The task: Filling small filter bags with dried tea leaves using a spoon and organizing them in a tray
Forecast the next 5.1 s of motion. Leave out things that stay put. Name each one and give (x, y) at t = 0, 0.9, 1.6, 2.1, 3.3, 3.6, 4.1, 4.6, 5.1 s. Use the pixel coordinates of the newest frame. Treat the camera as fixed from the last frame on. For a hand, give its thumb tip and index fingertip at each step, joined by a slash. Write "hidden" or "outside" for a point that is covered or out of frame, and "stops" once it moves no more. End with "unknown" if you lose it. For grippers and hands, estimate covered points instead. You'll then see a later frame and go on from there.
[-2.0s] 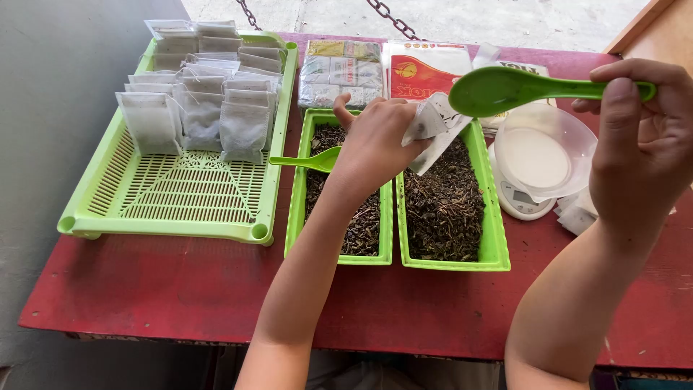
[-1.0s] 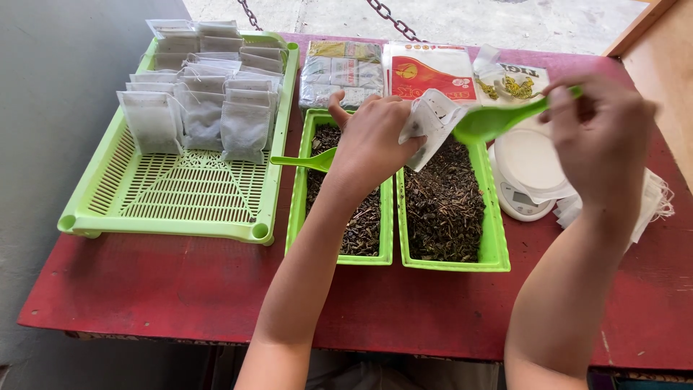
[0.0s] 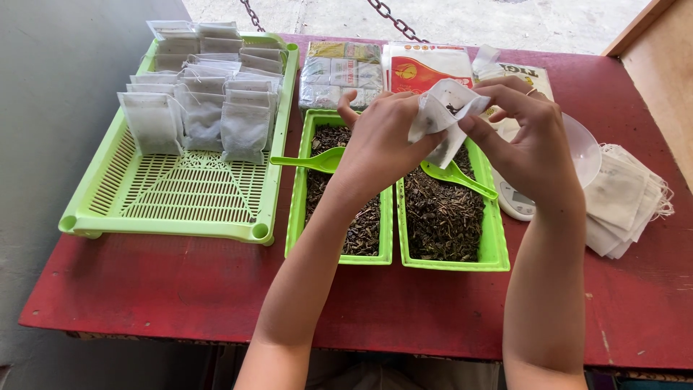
white tea filter bag: (446, 120) (447, 126) (461, 105) (474, 96) (476, 71) (484, 75) (471, 93) (479, 95) (476, 108)
left hand: (441, 133)/(422, 141) (437, 117)/(434, 118) (457, 142)/(445, 144) (451, 152)/(434, 150) (446, 129)/(443, 136) (460, 146)/(436, 125) (461, 146)/(439, 148) (450, 145)/(431, 153) (459, 154)/(434, 148)
right hand: (462, 119)/(467, 94) (469, 109)/(478, 101) (473, 133)/(474, 111) (474, 126)/(481, 113) (474, 125)/(477, 117) (479, 123)/(482, 112) (463, 140)/(464, 123) (465, 149)/(467, 132) (459, 155)/(461, 138)

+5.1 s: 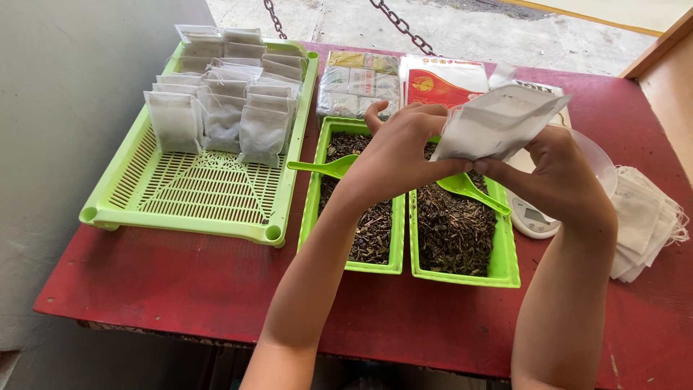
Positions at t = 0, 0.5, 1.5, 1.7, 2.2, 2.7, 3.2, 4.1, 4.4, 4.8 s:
left hand: (477, 168)/(452, 161) (469, 170)/(446, 177) (476, 170)/(450, 171) (478, 153)/(468, 146) (480, 132)/(460, 142) (469, 136)/(467, 140) (466, 129)/(464, 138) (477, 132)/(472, 133) (480, 141)/(469, 135) (473, 133)/(466, 141)
right hand: (476, 169)/(479, 152) (487, 165)/(492, 149) (492, 133)/(501, 126) (489, 136)/(498, 121) (482, 140)/(487, 125) (480, 143)/(492, 118) (485, 140)/(490, 109) (490, 138)/(491, 125) (485, 147)/(489, 117) (489, 140)/(493, 133)

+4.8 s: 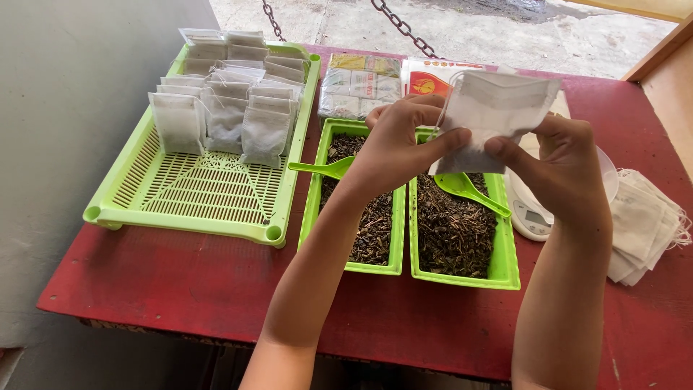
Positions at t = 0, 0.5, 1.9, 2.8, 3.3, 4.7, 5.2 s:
white tea filter bag: (491, 121) (483, 131) (479, 137) (476, 151) (502, 136) (474, 143) (486, 131)
left hand: (472, 134)/(465, 142) (468, 150)/(460, 143) (479, 141)/(472, 121) (479, 137)/(470, 133) (482, 162)/(466, 158) (472, 133)/(465, 128) (477, 121)/(436, 100)
right hand: (488, 141)/(493, 135) (492, 146)/(492, 116) (490, 141)/(500, 127) (498, 135)/(501, 121) (538, 120)/(541, 112) (478, 138)/(494, 142) (482, 126)/(507, 136)

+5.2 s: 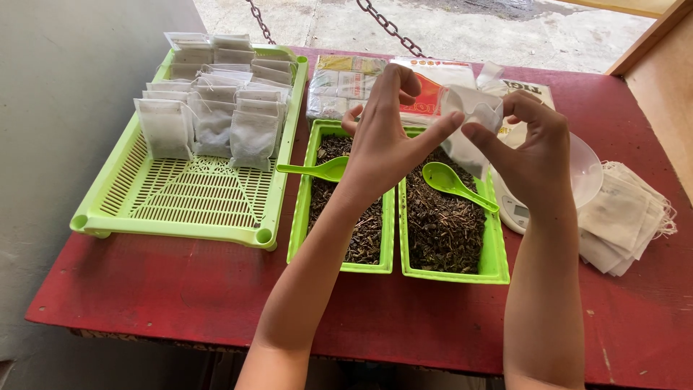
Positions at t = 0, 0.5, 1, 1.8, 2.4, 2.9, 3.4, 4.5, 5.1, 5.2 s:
green plastic spoon: (459, 187) (459, 187) (459, 187) (459, 187) (459, 189) (461, 160) (463, 170) (503, 136) (522, 103) (517, 110)
white tea filter bag: (469, 128) (450, 138) (446, 150) (421, 149) (419, 150) (419, 151) (418, 153) (428, 173) (423, 151) (418, 147)
left hand: (458, 118)/(419, 99) (448, 117)/(443, 117) (441, 145)/(434, 123) (417, 178)/(408, 175) (414, 186)/(410, 164) (419, 183)/(398, 175) (417, 184)/(401, 171) (427, 203)/(397, 183) (431, 177)/(410, 172) (424, 172)/(400, 167)
right hand: (466, 123)/(490, 133) (480, 135)/(462, 107) (467, 132)/(479, 129) (469, 152)/(476, 135) (468, 208)/(478, 200) (477, 152)/(476, 144) (472, 157)/(467, 159) (547, 111)/(537, 115) (579, 93)/(565, 94) (567, 95)/(556, 95)

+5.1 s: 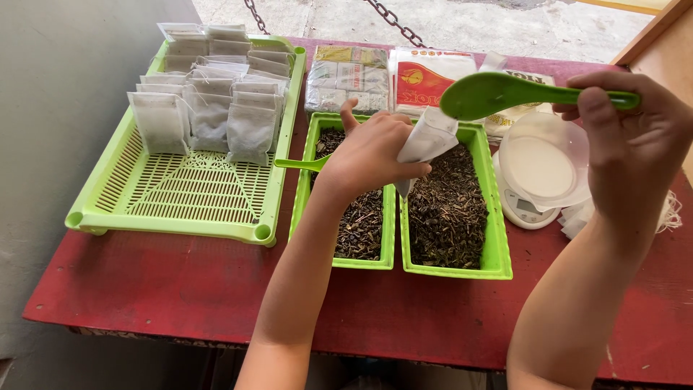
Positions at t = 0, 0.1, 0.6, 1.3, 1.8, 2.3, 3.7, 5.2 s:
green plastic spoon: (527, 94) (522, 102) (461, 174) (466, 181) stops
white tea filter bag: (424, 145) (420, 141) (422, 133) (445, 123) (462, 124) (460, 97) (441, 125) (567, 138)
left hand: (432, 171)/(412, 167) (426, 166)/(400, 162) (420, 153)/(395, 156) (462, 154)/(428, 142) (462, 176)/(437, 154) (449, 155)/(433, 147) (420, 122)/(419, 118) (553, 123)/(546, 121)
right hand: (587, 84)/(573, 85) (574, 86)/(562, 86) (492, 167)/(485, 175) (451, 122)/(460, 129) (488, 111)/(493, 105) (459, 150)/(459, 112) (460, 115)/(464, 111) (596, 134)/(599, 132)

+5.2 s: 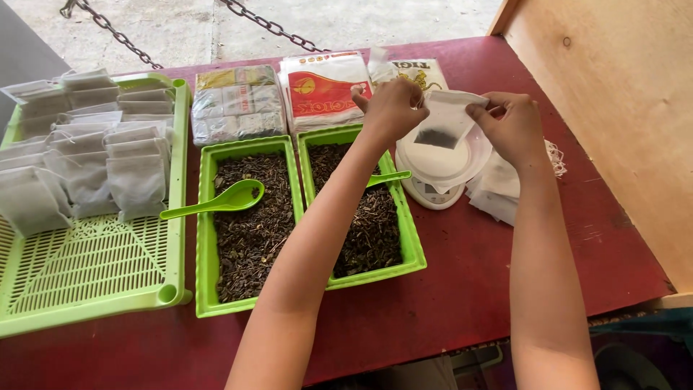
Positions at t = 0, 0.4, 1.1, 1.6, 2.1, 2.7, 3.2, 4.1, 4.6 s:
white tea filter bag: (445, 121) (439, 119) (437, 117) (437, 117) (437, 121) (411, 91) (235, 116) (24, 228) (12, 228)
left hand: (427, 111)/(422, 110) (418, 111)/(417, 104) (407, 103)/(405, 100) (416, 102)/(411, 91) (427, 93)/(427, 93) (384, 66)/(389, 68) (197, 92)/(198, 91) outside outside
right hand: (469, 111)/(472, 109) (466, 112)/(467, 104) (486, 116)/(485, 110) (473, 110)/(474, 97) (466, 104)/(467, 99) (446, 72)/(449, 66) (263, 90)/(260, 83) (36, 205)/(36, 206) (51, 197)/(32, 179)

